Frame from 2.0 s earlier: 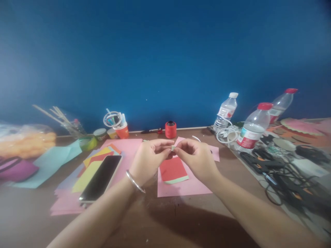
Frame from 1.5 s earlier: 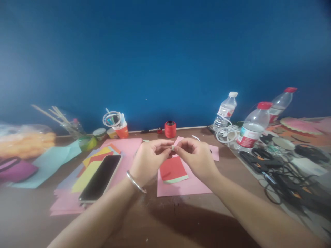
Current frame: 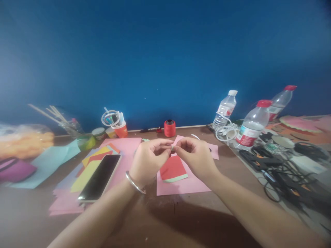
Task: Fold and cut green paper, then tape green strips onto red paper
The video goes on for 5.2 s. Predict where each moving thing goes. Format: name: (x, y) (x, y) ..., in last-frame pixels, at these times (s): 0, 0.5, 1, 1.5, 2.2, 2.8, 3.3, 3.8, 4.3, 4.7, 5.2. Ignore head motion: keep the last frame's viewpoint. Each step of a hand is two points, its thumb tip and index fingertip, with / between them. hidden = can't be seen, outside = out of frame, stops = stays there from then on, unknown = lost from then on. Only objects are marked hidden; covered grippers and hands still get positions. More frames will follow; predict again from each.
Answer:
left hand: (171, 151)/(174, 143) (172, 149)/(174, 142) (166, 146)/(166, 132) (162, 146)/(163, 136) (157, 146)/(155, 143) (158, 145)/(154, 144) (159, 145)/(155, 144) (162, 140)/(156, 141) (168, 145)/(162, 137) (155, 130)/(163, 131) (168, 142)/(169, 148)
right hand: (176, 147)/(177, 153) (176, 147)/(178, 152) (172, 149)/(173, 148) (171, 149)/(174, 153) (171, 149)/(175, 150) (172, 148)/(176, 150) (172, 148)/(177, 150) (173, 147)/(177, 149) (174, 146)/(178, 150) (177, 144)/(176, 144) (172, 146)/(177, 146)

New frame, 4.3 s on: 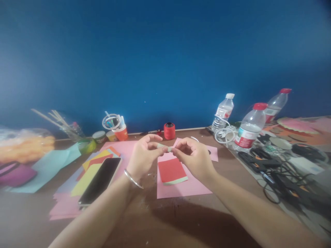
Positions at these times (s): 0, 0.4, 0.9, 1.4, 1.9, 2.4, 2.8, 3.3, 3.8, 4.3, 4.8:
light green paper strip: (168, 149) (171, 149) (170, 149) (169, 147) (167, 146) (165, 145) (164, 144) stops
left hand: (167, 147)/(162, 140) (155, 134)/(163, 134) (168, 145)/(169, 151) (168, 145)/(171, 152) (166, 142)/(170, 146) (163, 139)/(164, 143) (169, 146)/(166, 142) (168, 146)/(161, 143) (165, 143)/(159, 141) (160, 139)/(158, 140) (153, 135)/(153, 138)
right hand: (174, 149)/(177, 152) (177, 146)/(175, 147) (172, 148)/(176, 149) (171, 149)/(178, 152) (170, 148)/(178, 153) (171, 151)/(176, 152) (171, 150)/(176, 152) (171, 150)/(176, 151) (177, 148)/(173, 150) (173, 149)/(169, 153) (176, 145)/(174, 154)

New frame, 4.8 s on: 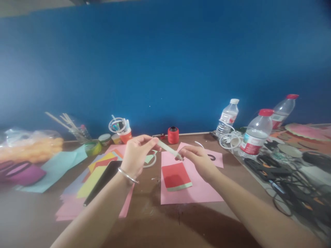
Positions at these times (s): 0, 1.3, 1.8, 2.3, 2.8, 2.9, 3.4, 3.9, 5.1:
light green paper strip: (167, 148) (177, 155) (179, 153) (178, 156) (178, 156) (178, 156) (179, 154) (179, 157) (162, 140)
white tape backing strip: hidden (177, 164) (189, 162) (178, 161) (178, 161) (178, 161) (178, 161) (179, 162) (189, 142)
left hand: (159, 139)/(159, 142) (175, 153)/(176, 157) (173, 151)/(174, 156) (175, 156)/(176, 159) (175, 156)/(176, 160) (174, 155)/(176, 159) (176, 154)/(178, 156) (177, 157)/(178, 158) (153, 142)/(163, 138)
right hand: (181, 149)/(179, 159) (182, 157)/(178, 156) (184, 159)/(180, 158) (184, 155)/(181, 160) (183, 156)/(181, 160) (183, 156)/(180, 159) (185, 154)/(183, 157) (183, 157)/(182, 161) (199, 143)/(202, 143)

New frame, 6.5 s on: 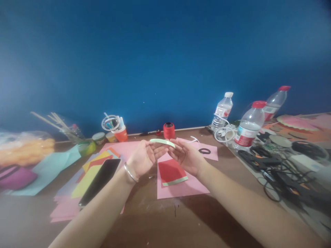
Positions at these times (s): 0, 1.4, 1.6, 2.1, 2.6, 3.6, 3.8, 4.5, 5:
light green paper strip: (163, 141) (161, 141) (167, 143) hidden hidden (167, 167) (168, 167) (167, 158) (174, 158)
left hand: (153, 143)/(162, 140) (152, 138)/(154, 139) (158, 144)/(159, 141) (157, 142)/(160, 139) (167, 151)/(168, 150) (167, 149)/(170, 146) (165, 147)/(167, 147) (165, 146)/(167, 148) (170, 148)/(168, 144)
right hand: (178, 140)/(173, 140) (179, 142)/(179, 139) (184, 139)/(183, 134) (190, 141)/(188, 126) (174, 171)/(171, 149) (158, 195)/(152, 170) (158, 199)/(151, 173) (174, 175)/(180, 147) (172, 150)/(170, 152)

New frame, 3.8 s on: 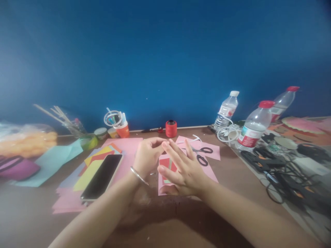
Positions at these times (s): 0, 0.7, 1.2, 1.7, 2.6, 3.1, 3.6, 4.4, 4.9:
light green paper strip: (170, 164) (170, 155) (177, 155) (181, 159) (172, 170) (171, 175) (171, 175) (169, 176) hidden
left hand: (168, 144)/(170, 144) (168, 143)/(170, 145) (173, 145)/(171, 141) (172, 147)/(168, 140) (171, 218)/(176, 192) (172, 212)/(177, 189) (168, 215)/(175, 189) (171, 213)/(175, 189) (172, 212)/(175, 189)
right hand: (159, 195)/(154, 170) (177, 172)/(185, 144) (175, 147)/(173, 149) (174, 151)/(178, 154) (172, 169)/(172, 170) (172, 172)/(172, 175) stops

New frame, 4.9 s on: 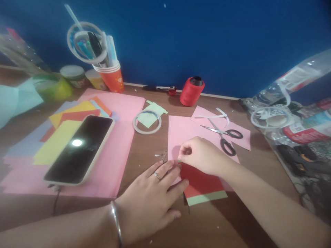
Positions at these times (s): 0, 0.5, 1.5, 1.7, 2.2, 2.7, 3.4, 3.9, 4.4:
light green paper strip: hidden hidden hidden hidden (179, 160) (173, 164) (169, 167) stops
red paper with green border: (202, 183) (202, 183) (202, 183) (202, 183) (198, 181) (189, 187) (183, 191) stops
left hand: (184, 215)/(189, 182) (183, 214)/(189, 182) (183, 214)/(189, 182) (183, 215)/(189, 182) (171, 173)/(174, 165) (171, 166)/(172, 165) (164, 163)/(163, 172) stops
right hand: (184, 156)/(184, 162) (184, 157)/(184, 163) (185, 157)/(184, 162) (184, 157)/(184, 162) (187, 158)/(183, 162) (179, 163)/(177, 167) (179, 165)/(176, 164) stops

